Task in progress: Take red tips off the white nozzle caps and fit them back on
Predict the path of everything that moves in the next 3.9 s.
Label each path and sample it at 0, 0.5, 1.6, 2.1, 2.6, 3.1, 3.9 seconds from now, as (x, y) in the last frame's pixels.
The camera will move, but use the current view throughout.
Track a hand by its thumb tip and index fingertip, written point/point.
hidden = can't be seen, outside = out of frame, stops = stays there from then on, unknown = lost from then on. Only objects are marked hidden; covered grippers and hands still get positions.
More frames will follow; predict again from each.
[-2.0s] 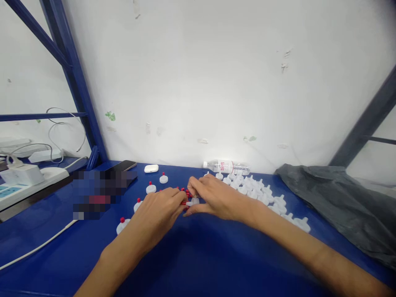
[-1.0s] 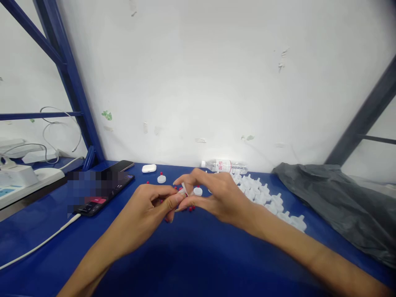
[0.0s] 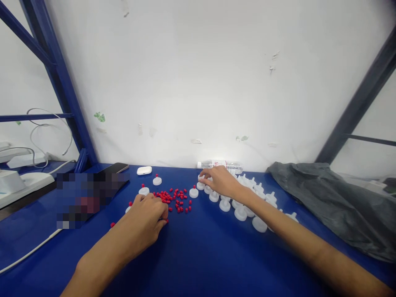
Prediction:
white nozzle cap: (208, 190) (208, 188) (184, 188) (181, 194) (208, 170) (209, 188) hidden
small red tip: hidden hidden (174, 189) (188, 180) (201, 173) hidden hidden
right hand: (201, 179)/(201, 179) (206, 189)/(208, 186) (179, 198)/(179, 183) (177, 203)/(179, 192) (201, 175)/(202, 173) (207, 184)/(209, 184) (196, 184)/(192, 183)

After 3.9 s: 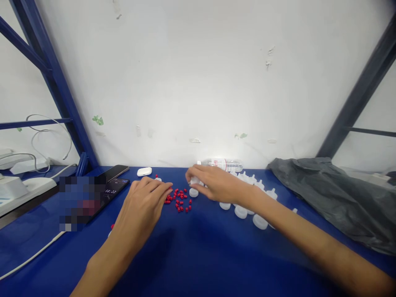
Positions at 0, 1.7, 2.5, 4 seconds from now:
white nozzle cap: (196, 181) (208, 194) (203, 197) hidden
white nozzle cap: (201, 176) (201, 176) (202, 176) (182, 188)
left hand: (168, 189)/(173, 186) (164, 212)/(180, 210) (174, 212)/(176, 217) (165, 191)/(174, 195)
right hand: (194, 184)/(190, 182) (215, 193)/(203, 194) (199, 172)/(200, 178) (186, 191)/(189, 198)

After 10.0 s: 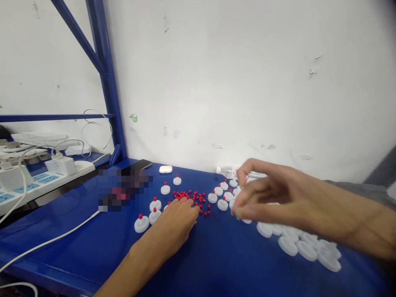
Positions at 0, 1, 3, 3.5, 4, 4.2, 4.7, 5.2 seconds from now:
white nozzle cap: (233, 182) (233, 182) (233, 182) (233, 182) (233, 182) (233, 180) (231, 175) (216, 194)
left hand: (193, 219)/(194, 224) (194, 219)/(195, 223) (193, 219)/(194, 225) (193, 219)/(194, 225) (193, 219)/(194, 225) (194, 215)/(196, 223) (197, 197)/(200, 197) (195, 195)/(204, 191)

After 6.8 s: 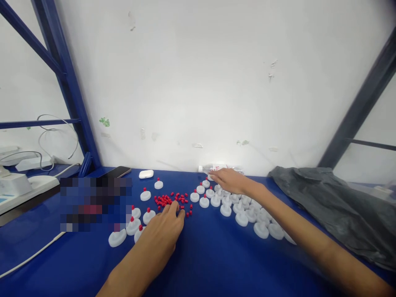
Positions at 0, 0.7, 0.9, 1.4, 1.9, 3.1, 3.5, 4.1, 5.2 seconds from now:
white nozzle cap: hidden (220, 180) (213, 174) (196, 197) (192, 191) (219, 175) (216, 188) stops
white nozzle cap: hidden hidden hidden hidden hidden hidden hidden (215, 170) (188, 185)
small red tip: hidden hidden hidden (187, 197) (182, 194) (214, 175) hidden hidden hidden
small red tip: hidden hidden hidden hidden hidden hidden hidden (181, 194) (176, 186)
left hand: (167, 228)/(184, 217) (176, 220)/(181, 226) (178, 214)/(182, 220) (184, 197)/(187, 199) (179, 194)/(182, 204) (157, 208)/(160, 213) (158, 210)/(161, 219) (176, 197)/(182, 195) (175, 188)/(177, 185)
right hand: (211, 176)/(208, 179) (221, 182)/(221, 184) (216, 174)/(215, 175) (189, 209)/(190, 193) unknown

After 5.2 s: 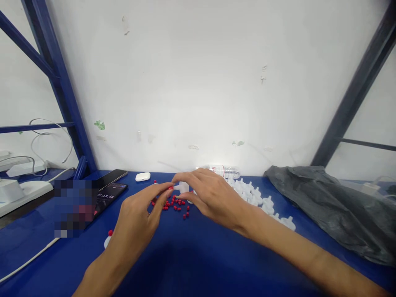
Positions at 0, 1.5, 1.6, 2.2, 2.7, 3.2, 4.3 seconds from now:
white nozzle cap: (183, 187) (224, 179) (223, 180) hidden hidden hidden hidden
white nozzle cap: hidden hidden hidden hidden (197, 180) (190, 196) (186, 195)
right hand: (181, 195)/(172, 184) (224, 174)/(225, 175) (225, 177)/(226, 177) (224, 179)/(224, 179) (194, 184)/(195, 181) (180, 210)/(182, 189) (185, 200)/(183, 198)

